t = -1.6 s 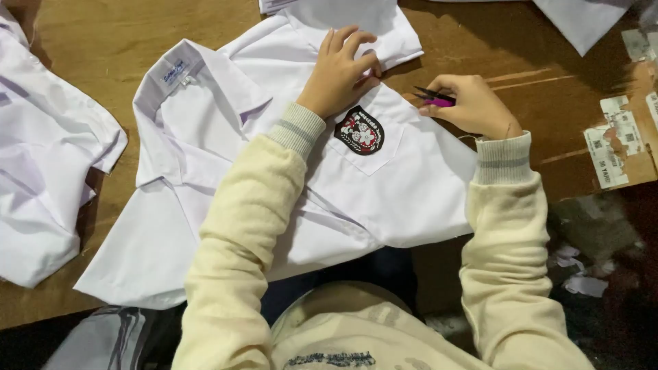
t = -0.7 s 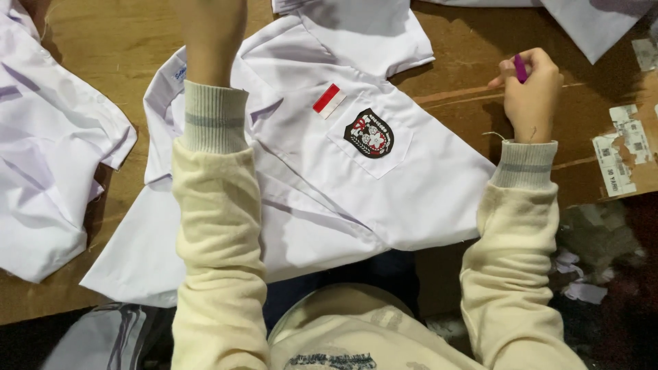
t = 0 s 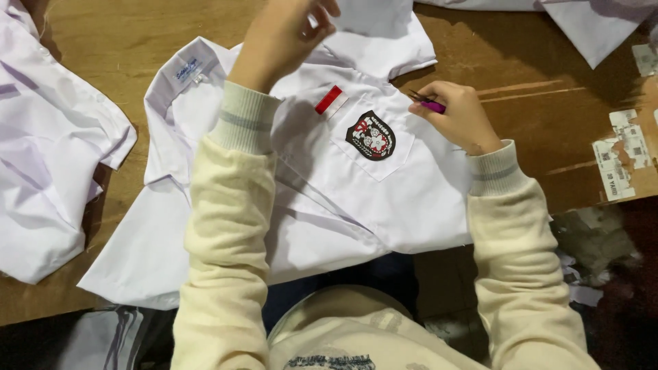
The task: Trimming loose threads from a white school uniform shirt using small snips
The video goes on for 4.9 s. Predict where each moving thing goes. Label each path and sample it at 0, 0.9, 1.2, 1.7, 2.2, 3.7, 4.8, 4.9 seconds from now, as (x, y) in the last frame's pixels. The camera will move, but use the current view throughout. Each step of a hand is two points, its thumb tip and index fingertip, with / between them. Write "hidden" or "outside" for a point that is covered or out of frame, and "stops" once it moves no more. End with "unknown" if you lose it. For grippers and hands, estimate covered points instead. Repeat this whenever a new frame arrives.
purple thread snips with black blades: (428, 103) (428, 104) (428, 104) (428, 104) (428, 104) (443, 92) (424, 103) (423, 103)
left hand: (327, 29)/(327, 28) (349, 83)/(359, 87) (345, 71)/(353, 75) (350, 104)/(360, 94) (353, 100)/(361, 97) (413, 95)/(403, 94) (414, 89)/(404, 95) (414, 90)/(404, 95)
right hand: (412, 109)/(418, 102) (412, 108)/(417, 102) (411, 109)/(417, 101) (411, 109)/(416, 102) (412, 110)/(417, 101) (427, 96)/(429, 92) (421, 109)/(421, 104) (420, 110)/(420, 104)

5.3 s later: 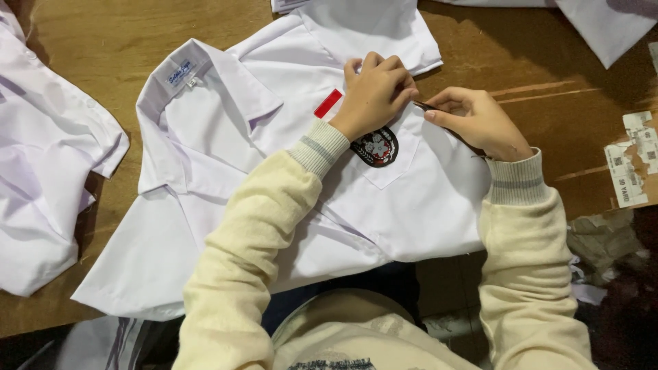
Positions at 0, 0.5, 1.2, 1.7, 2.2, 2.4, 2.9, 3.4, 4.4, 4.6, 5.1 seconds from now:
purple thread snips with black blades: (428, 107) (426, 105) (438, 99) (478, 71) (489, 75) (496, 78) (578, 74) (531, 180) (508, 179) (498, 172) (322, 139)
left hand: (417, 89)/(406, 96) (418, 89)/(407, 95) (414, 79)/(408, 85) outside/(350, 13) unknown
right hand: (425, 115)/(424, 109) (424, 112)/(423, 107) (432, 107)/(432, 101) (468, 73)/(475, 70) (478, 75)/(486, 70) (486, 78)/(495, 71) (551, 60)/(552, 67) (508, 176)/(510, 167) (491, 176)/(501, 169) (480, 166)/(488, 161) (307, 147)/(309, 143)

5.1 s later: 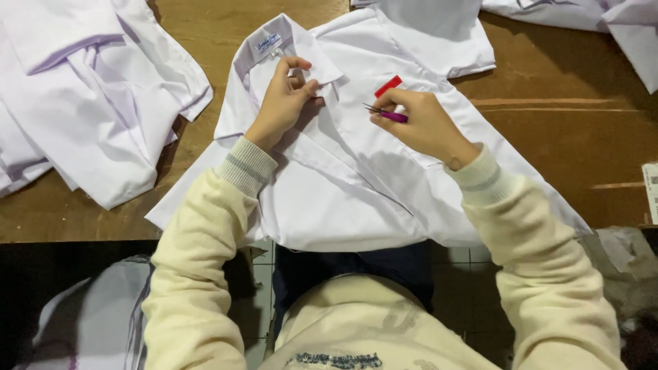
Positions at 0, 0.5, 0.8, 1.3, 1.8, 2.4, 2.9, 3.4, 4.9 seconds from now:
purple thread snips with black blades: (388, 113) (345, 117) (347, 121) (369, 86) (379, 75) (378, 68) (383, 85) (377, 114) (364, 108)
left hand: (317, 81)/(308, 71) (309, 74)/(305, 65) (308, 78)/(306, 68) (338, 112)/(333, 107) (328, 122)/(323, 118) (346, 132)/(346, 130) (346, 129)/(342, 127) (348, 125)/(342, 136) (354, 146)/(354, 150)
right hand: (373, 119)/(375, 116) (333, 125)/(337, 108) (342, 125)/(338, 112) (355, 95)/(349, 93) (361, 84)/(358, 80) (359, 76)/(358, 75) (373, 90)/(369, 81) (373, 127)/(370, 108) (358, 109)/(358, 106)

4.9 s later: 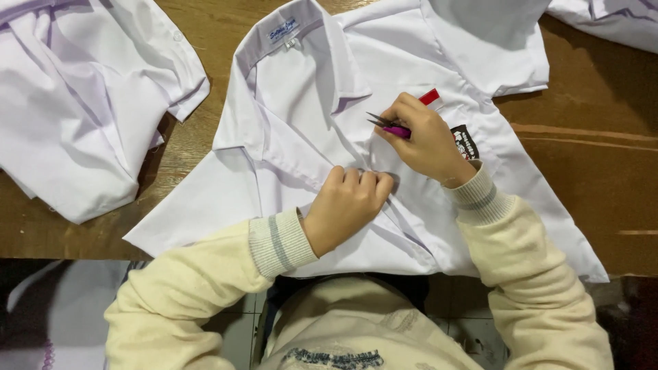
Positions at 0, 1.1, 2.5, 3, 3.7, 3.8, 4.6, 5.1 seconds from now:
purple thread snips with black blades: (391, 126) (446, 113) (382, 146) stops
right hand: (383, 126)/(384, 123) (435, 126)/(435, 99) (377, 154)/(374, 139) (376, 155)/(377, 141) stops

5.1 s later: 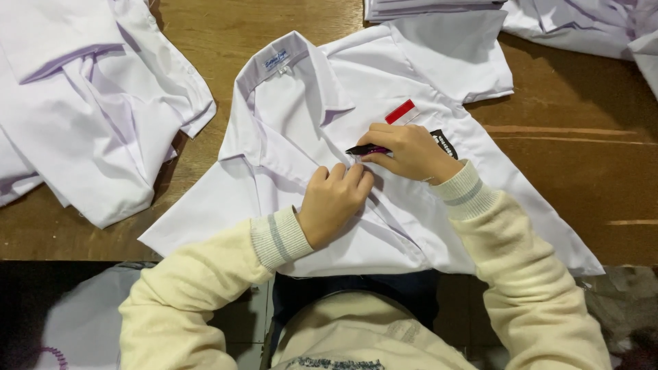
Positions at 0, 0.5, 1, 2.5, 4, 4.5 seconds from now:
purple thread snips with black blades: (368, 150) (368, 150) (367, 150) (435, 149) (404, 187) (404, 188)
left hand: (360, 179)/(362, 178) (361, 179)/(362, 179) (361, 178)/(361, 179) (372, 170)/(371, 172) (377, 176)/(373, 175) (378, 177)/(374, 175)
right hand: (363, 158)/(364, 148) (363, 158)/(365, 147) (362, 157)/(365, 147) (424, 160)/(411, 144) (398, 200)/(394, 187) (399, 198)/(396, 187)

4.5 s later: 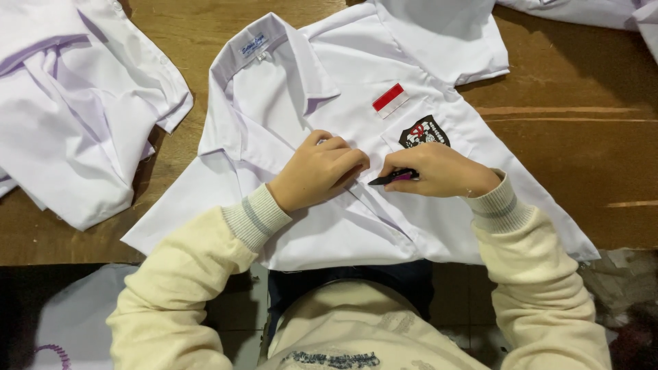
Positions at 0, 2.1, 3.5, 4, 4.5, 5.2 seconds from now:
purple thread snips with black blades: (394, 178) (470, 93) hidden hidden (430, 199) (422, 137)
white uniform shirt with pocket badge and flag patch: (344, 171) (354, 179) (367, 137) (370, 166) (372, 175) (371, 168)
right hand: (389, 189)/(385, 178) (445, 94)/(464, 81) unknown

